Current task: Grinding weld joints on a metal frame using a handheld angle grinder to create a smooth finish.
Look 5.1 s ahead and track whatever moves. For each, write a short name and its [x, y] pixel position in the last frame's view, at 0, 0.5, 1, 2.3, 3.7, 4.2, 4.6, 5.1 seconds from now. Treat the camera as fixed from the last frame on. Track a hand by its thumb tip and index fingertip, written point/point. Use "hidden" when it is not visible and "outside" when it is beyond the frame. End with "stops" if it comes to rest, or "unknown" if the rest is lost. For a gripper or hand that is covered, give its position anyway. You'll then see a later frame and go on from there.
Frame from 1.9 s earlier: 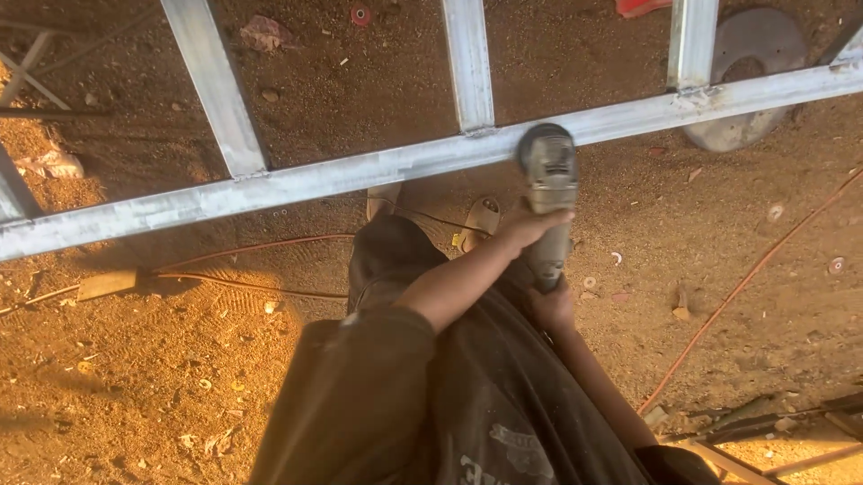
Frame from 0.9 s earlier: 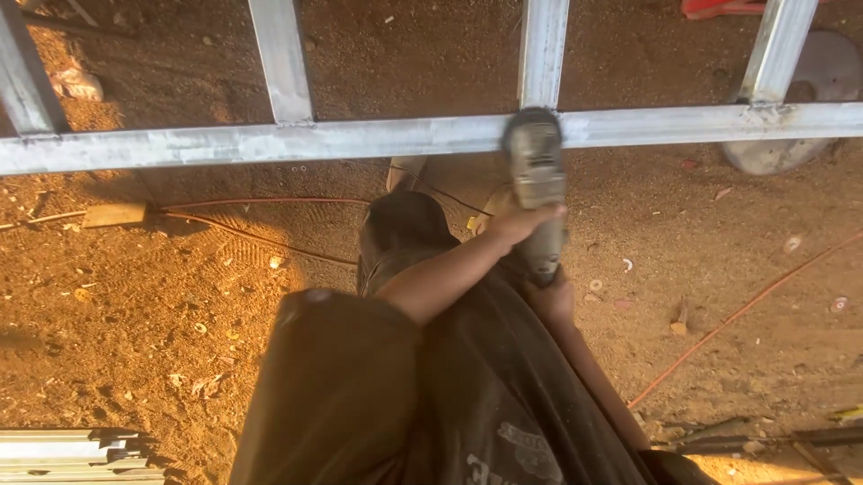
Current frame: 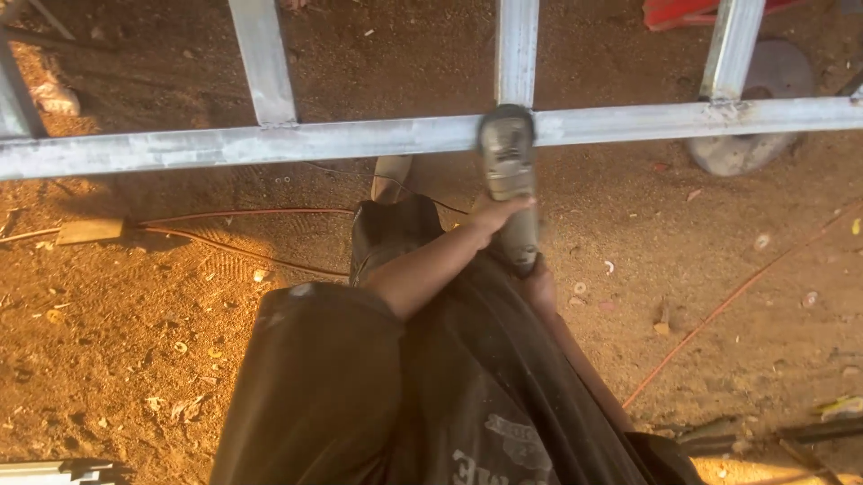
grey angle grinder: [511, 185] [532, 195] [457, 197] [441, 173] [572, 115] [583, 83] [578, 68] [577, 65]
left hand: [548, 203]/[510, 187] [575, 211]/[534, 196] [504, 201]/[465, 196] [485, 177]/[448, 168] [621, 69]/[578, 90] [625, 52]/[585, 65] [623, 43]/[578, 54] [619, 44]/[579, 59]
right hand: [499, 271]/[527, 259] [509, 282]/[537, 267] [473, 272]/[501, 249] [460, 261]/[481, 243] [657, 150]/[661, 125] [673, 112]/[679, 93] [663, 99]/[668, 77] [676, 90]/[677, 69]

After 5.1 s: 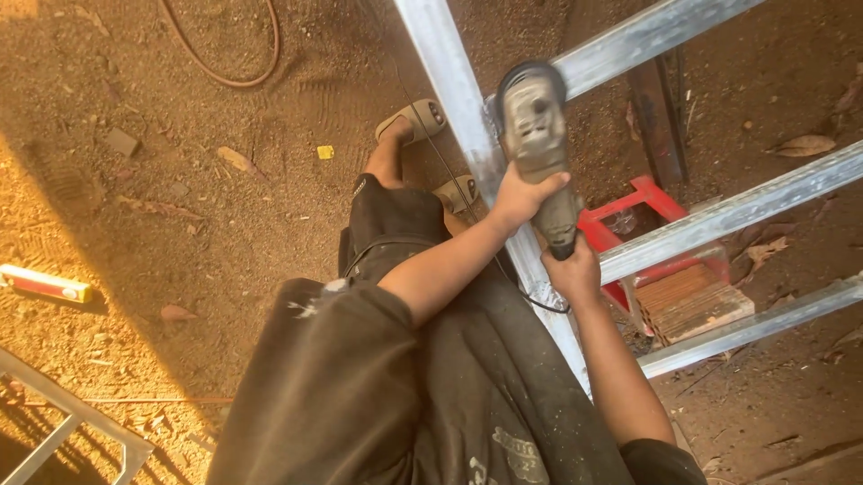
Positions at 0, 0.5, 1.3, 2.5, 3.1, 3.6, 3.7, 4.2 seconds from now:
grey angle grinder: [542, 156] [550, 164] [491, 216] [413, 156] [396, 129] [396, 138] [397, 128] [401, 142]
left hand: [584, 171]/[551, 152] [585, 187]/[555, 165] [534, 243]/[507, 220] [441, 207]/[421, 157] [420, 180]/[404, 132] [424, 176]/[407, 133] [427, 165]/[406, 123] [424, 172]/[410, 136]
right hand: [549, 252]/[563, 243] [541, 257]/[553, 252] [470, 313]/[478, 298] [295, 167]/[310, 189] [273, 114]/[274, 136] [265, 117]/[273, 146] [268, 108]/[275, 138] [279, 128]/[286, 152]

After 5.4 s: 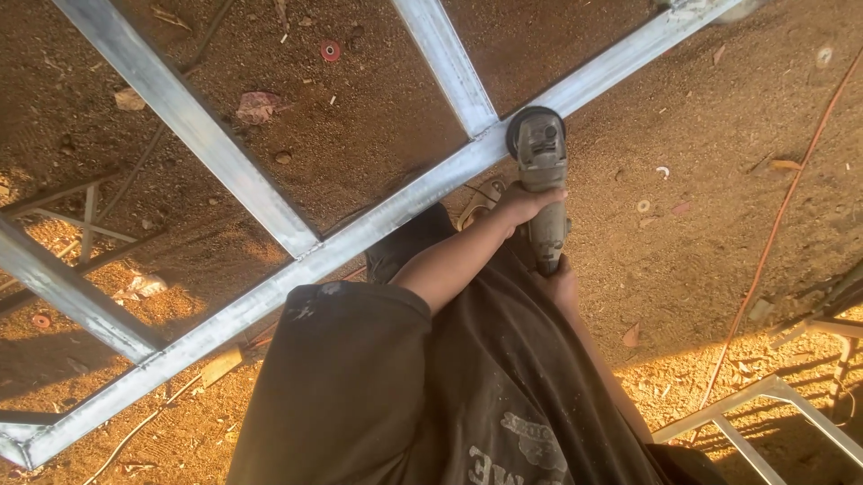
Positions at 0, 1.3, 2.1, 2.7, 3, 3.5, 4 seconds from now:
grey angle grinder: [543, 185] [578, 134] [640, 102] [618, 108] [632, 103] [642, 112] [600, 139]
left hand: [579, 189]/[540, 184] [638, 124]/[590, 131] [685, 92]/[639, 100] [674, 95]/[631, 103] [667, 103]/[640, 102] [670, 117]/[651, 113] [662, 127]/[606, 135]
right hand: [529, 269]/[547, 262] [604, 212]/[615, 193] [639, 205]/[648, 199] [640, 202]/[646, 194] [641, 201]/[648, 194] [643, 212]/[651, 203] [627, 224]/[636, 207]

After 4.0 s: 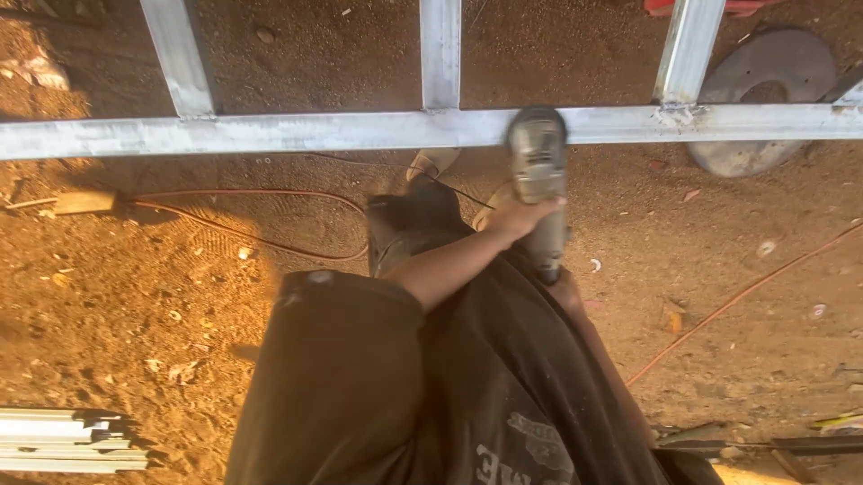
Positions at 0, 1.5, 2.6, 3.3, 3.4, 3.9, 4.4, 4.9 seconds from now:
grey angle grinder: [541, 189] [631, 179] [657, 163] [638, 186] [651, 192] [621, 186] [590, 190] [610, 185]
left hand: [584, 199]/[543, 185] [685, 186]/[629, 172] [728, 169]/[668, 160] [696, 195]/[660, 187] [704, 199]/[669, 193] [693, 191]/[636, 185] [671, 191]/[624, 188] [675, 191]/[625, 186]
right hand: [526, 281]/[543, 272] [563, 268]/[575, 268] [630, 257]/[638, 252] [594, 283]/[602, 279] [593, 285]/[601, 283] [596, 278]/[601, 276] [588, 282]/[593, 273] [599, 279]/[603, 270]

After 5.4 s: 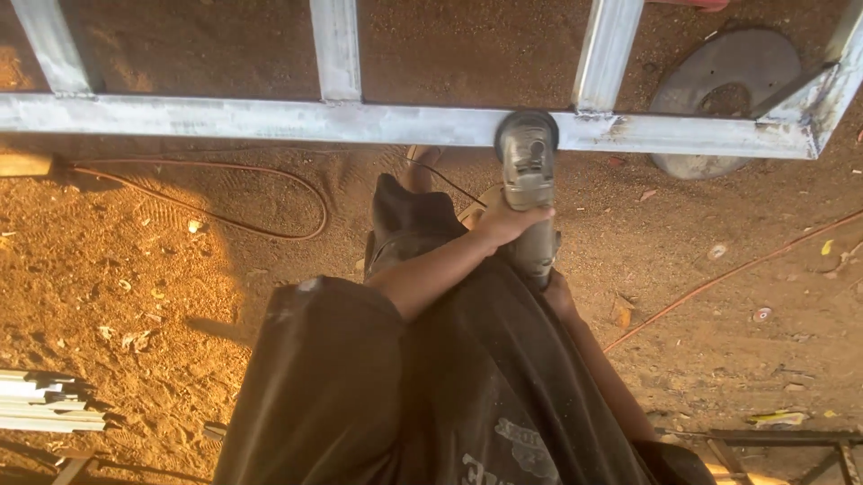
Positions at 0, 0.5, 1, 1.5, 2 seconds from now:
grey angle grinder: [530, 193] [557, 196] [439, 172] [482, 167] [543, 190]
left hand: [568, 211]/[536, 196] [574, 214]/[553, 194] [475, 175]/[452, 165] [516, 179]/[491, 157] [558, 212]/[546, 193]
right hand: [517, 287]/[530, 277] [540, 290]/[556, 279] [472, 263]/[490, 244] [487, 265]/[505, 250] [535, 282]/[539, 283]

